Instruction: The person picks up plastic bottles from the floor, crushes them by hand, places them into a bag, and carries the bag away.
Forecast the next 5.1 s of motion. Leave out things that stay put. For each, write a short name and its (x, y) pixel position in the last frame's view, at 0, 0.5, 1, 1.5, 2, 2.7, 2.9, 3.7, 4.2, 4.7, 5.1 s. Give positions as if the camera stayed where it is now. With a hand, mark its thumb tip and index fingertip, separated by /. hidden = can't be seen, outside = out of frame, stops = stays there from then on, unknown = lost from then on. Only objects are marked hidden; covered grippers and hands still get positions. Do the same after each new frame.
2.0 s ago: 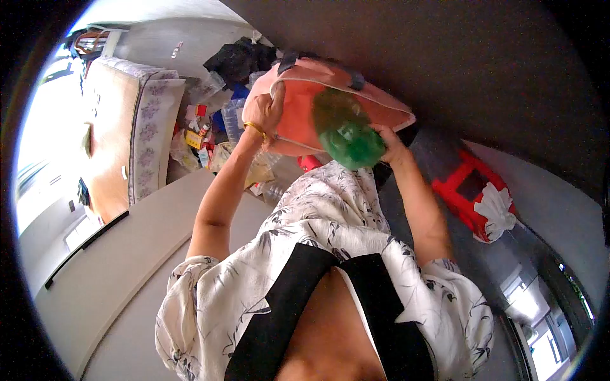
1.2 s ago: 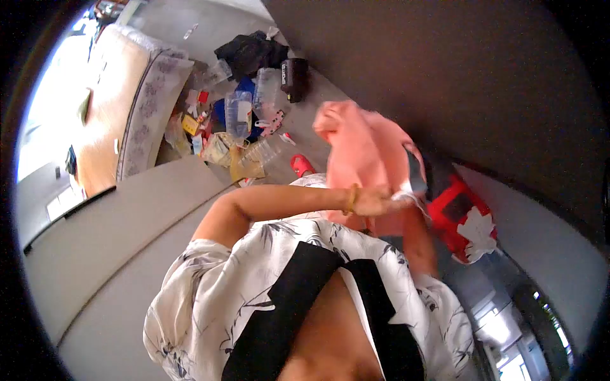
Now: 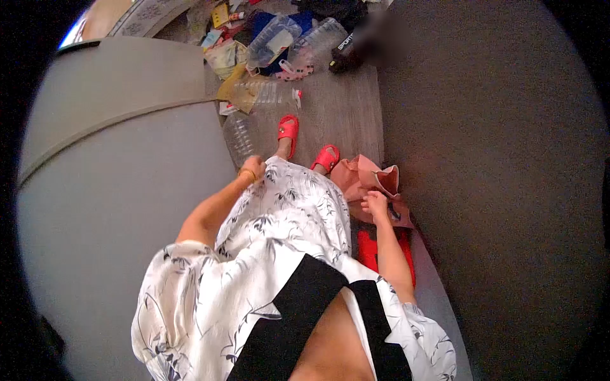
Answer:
pink fabric tote bag: (370, 183) (370, 183) (370, 183) (370, 183) (370, 183) (386, 171) (359, 180) (398, 176) (391, 183) (382, 169) (397, 165)
black sports water jug: (353, 50) (353, 50) (357, 33) (358, 52) (395, 127) (430, 215) (410, 195) (400, 245) (395, 223) (389, 199) (384, 181)
left hand: (264, 164)/(262, 163) (292, 152)/(287, 136) (293, 135)/(284, 121) (291, 129)/(286, 116) (308, 126)/(301, 116) (404, 148)/(401, 142) (386, 187)/(392, 176) (421, 229)/(452, 209) (422, 274)/(456, 261) (447, 263)/(475, 239) (471, 230)/(513, 213)
right hand: (368, 197)/(367, 192) (339, 87)/(348, 90) (338, 34)/(349, 40) (371, 52)/(354, 54) (419, 139)/(403, 134) (439, 235)/(432, 230) (424, 222)/(415, 216) (420, 264)/(419, 262) (417, 263)/(400, 255) (388, 266)/(400, 259) (415, 216)/(428, 219)

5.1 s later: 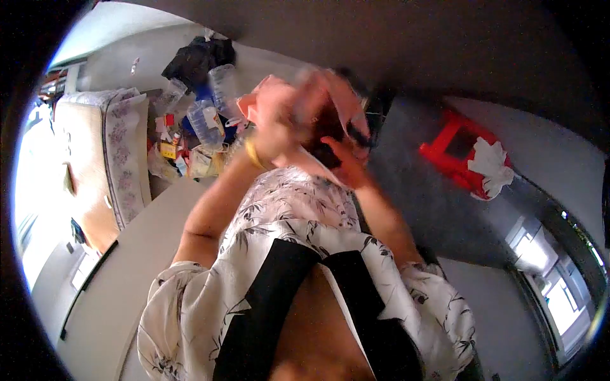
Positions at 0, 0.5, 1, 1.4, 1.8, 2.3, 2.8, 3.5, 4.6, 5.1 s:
pink fabric tote bag: (303, 116) (352, 115) (307, 118) (299, 118) (295, 121) (382, 141) (387, 125) (340, 120) (351, 105) (351, 105)
black sports water jug: (329, 129) (384, 123) (329, 132) hidden hidden hidden hidden hidden hidden hidden
large clear plastic bottle with white handle: (223, 143) (223, 143) (223, 143) (223, 143) (223, 143) (223, 143) (223, 143) (223, 143) (236, 156) (222, 173)
red bottle cap: (243, 121) (243, 121) (243, 121) (243, 121) (243, 121) (243, 121) (243, 121) (243, 121) (239, 157) (212, 121)
left hand: (296, 121)/(306, 69) (357, 165)/(379, 118) (301, 170)/(320, 87) (307, 168)/(329, 115) (297, 173)/(328, 119) (350, 118)/(349, 90) (358, 115)/(362, 81) (255, 186)/(251, 185) (233, 174)/(228, 171) (184, 174)/(173, 163)
right hand: (334, 138)/(358, 127) (373, 146)/(390, 118) (354, 157)/(363, 126) (361, 182)/(373, 151) (369, 155)/(371, 144) (438, 186)/(437, 182) (424, 165)/(426, 164) (366, 122)/(368, 113) (302, 152)/(297, 136) (189, 163)/(178, 154)

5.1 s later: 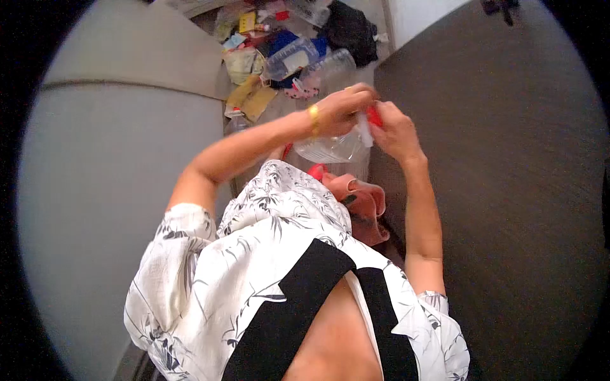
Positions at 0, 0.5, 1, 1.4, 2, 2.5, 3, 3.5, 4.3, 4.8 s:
large clear plastic bottle with white handle: (332, 141) (345, 75) (354, 85) (346, 72) (339, 94) (328, 108) (319, 125) (313, 148) (287, 149) (293, 163)
red bottle cap: (375, 116) (435, 146) (442, 160) (453, 152) (448, 125) (430, 152) (399, 152) (374, 159) (340, 172) (348, 172)
left hand: (352, 112)/(373, 104) (215, 42)/(227, 27) (218, 97)/(256, 81) (191, 117)/(240, 84) (250, 108)/(285, 100) (250, 127)/(297, 131) (257, 131)/(280, 132) (360, 194)/(375, 164) (330, 189)/(353, 166) (341, 186)/(346, 153)
right hand: (369, 120)/(375, 105) (438, 154)/(423, 149) (445, 168)/(429, 162) (455, 167)/(435, 171) (441, 187)/(451, 164) (428, 179)/(440, 151) (393, 164)/(391, 162) (359, 172)/(367, 169) (342, 188)/(354, 181) (352, 184)/(353, 174)

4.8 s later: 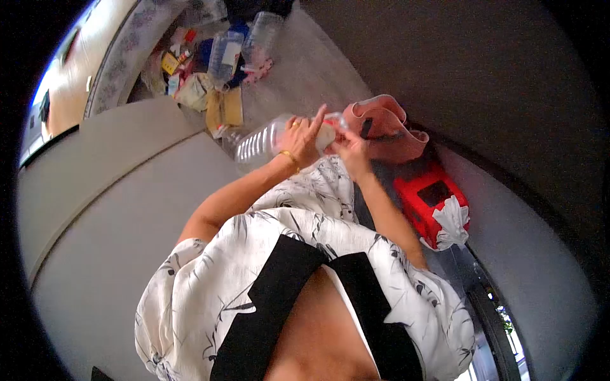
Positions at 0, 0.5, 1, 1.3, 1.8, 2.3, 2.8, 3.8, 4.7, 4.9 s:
pink fabric tote bag: (383, 131) (383, 131) (379, 137) (384, 150) (306, 139) (228, 145) stops
large clear plastic bottle with white handle: (276, 141) (265, 126) (261, 145) (271, 139) (282, 128) (267, 127) (289, 97) (293, 93) hidden hidden
large clear plastic bottle with white handle: (234, 141) (234, 141) (234, 141) (234, 141) (234, 141) (234, 141) (234, 141) (217, 149) (48, 181) (65, 177)
red bottle cap: (335, 129) (339, 95) (342, 71) stops
red bottle cap: (209, 130) (209, 130) (209, 130) (209, 130) (209, 130) (209, 130) (209, 130) (224, 140) hidden hidden
left hand: (324, 144)/(314, 101) (293, 128)/(280, 98) (274, 151)/(253, 128) (289, 139)/(265, 121) (296, 132)/(273, 112) (282, 125)/(257, 106) (227, 130)/(217, 131) (230, 146)/(219, 138) unknown
right hand: (335, 136)/(333, 125) (382, 136)/(384, 128) (382, 135)/(387, 124) (382, 197)/(388, 198) (334, 162)/(334, 148) (276, 129)/(272, 107) (291, 101)/(292, 86) (300, 101)/(301, 82) unknown

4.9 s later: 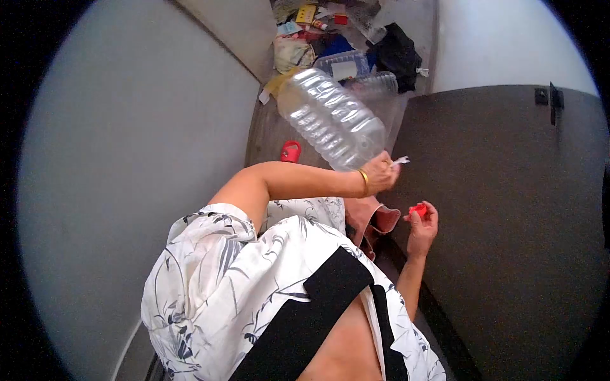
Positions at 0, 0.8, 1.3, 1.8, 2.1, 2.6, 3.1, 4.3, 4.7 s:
large clear plastic bottle with white handle: (332, 119) (341, 168) stops
red bottle cap: (418, 211) (364, 244) (363, 229) (404, 215) (379, 216) (374, 213) (374, 199) (368, 217) (370, 214)
left hand: (386, 175)/(395, 165) (334, 172)/(345, 163) (282, 182)/(282, 177) (270, 154)/(266, 153) (282, 162)/(275, 164) (287, 162)/(280, 165) (274, 171)/(267, 174) (260, 167)/(254, 168) (265, 162)/(258, 164)
right hand: (414, 212)/(423, 202) (357, 241)/(360, 240) (357, 230)/(360, 229) (400, 213)/(404, 213) (374, 217)/(377, 215) (371, 213)/(372, 214) (371, 198)/(371, 197) (365, 214)/(366, 214) (367, 210)/(368, 211)

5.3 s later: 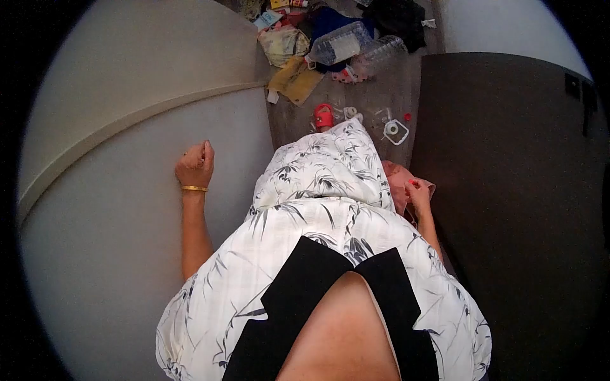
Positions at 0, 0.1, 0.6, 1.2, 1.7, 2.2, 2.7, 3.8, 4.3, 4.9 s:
red bottle cap: (415, 185) (414, 186) (424, 181) (409, 199) hidden hidden hidden (419, 188) (429, 203) (415, 200)
left hand: (208, 143)/(205, 151) (209, 141)/(206, 150) (198, 144)/(196, 146) (197, 114)/(194, 118) (197, 119)/(194, 122) (205, 125)/(204, 125) (219, 135)/(218, 137) (228, 144)/(228, 142) (242, 141)/(243, 138) (234, 152)/(233, 150)
right hand: (407, 182)/(408, 182) (407, 183)/(408, 183) (418, 179)/(420, 179) (404, 196)/(407, 196) (410, 190)/(405, 187) (408, 192)/(404, 189) (407, 204)/(410, 205) (411, 187)/(414, 186) (426, 197)/(427, 198) (408, 197)/(408, 197)

